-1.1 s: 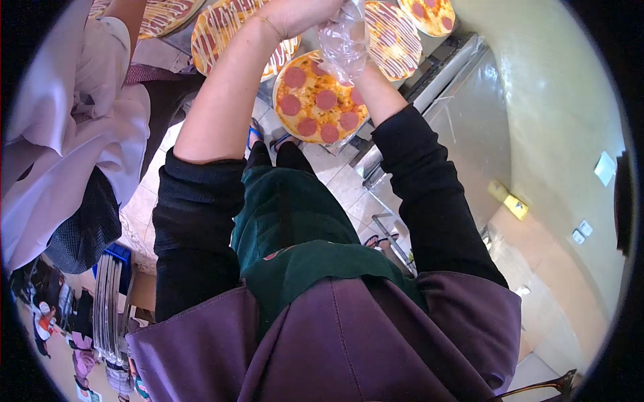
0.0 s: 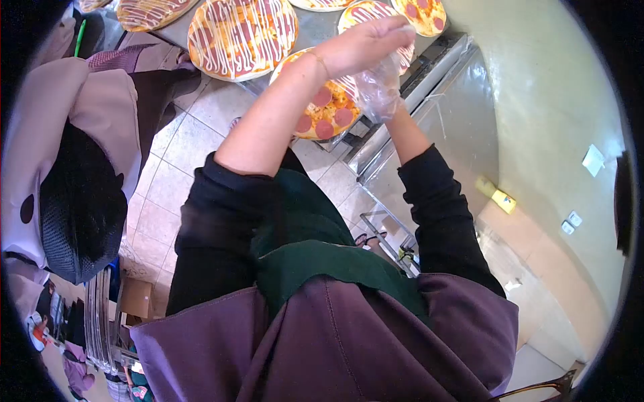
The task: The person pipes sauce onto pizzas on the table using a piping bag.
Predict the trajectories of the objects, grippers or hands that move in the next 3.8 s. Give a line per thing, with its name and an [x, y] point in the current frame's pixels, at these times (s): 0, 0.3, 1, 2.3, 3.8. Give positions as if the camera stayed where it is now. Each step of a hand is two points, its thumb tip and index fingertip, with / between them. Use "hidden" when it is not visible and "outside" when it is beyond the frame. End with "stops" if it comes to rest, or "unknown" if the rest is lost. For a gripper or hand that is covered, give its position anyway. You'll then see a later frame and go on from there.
clear plastic piping bag: [381, 70] [326, 36] [318, 43] [327, 65] [303, 74]
left hand: [415, 37]/[414, 31] outside outside [353, 17]/[360, 20] [325, 22]/[335, 26]
right hand: [363, 50]/[359, 33] [293, 25]/[295, 18] [285, 31]/[292, 16] [300, 52]/[308, 27] [276, 64]/[280, 49]

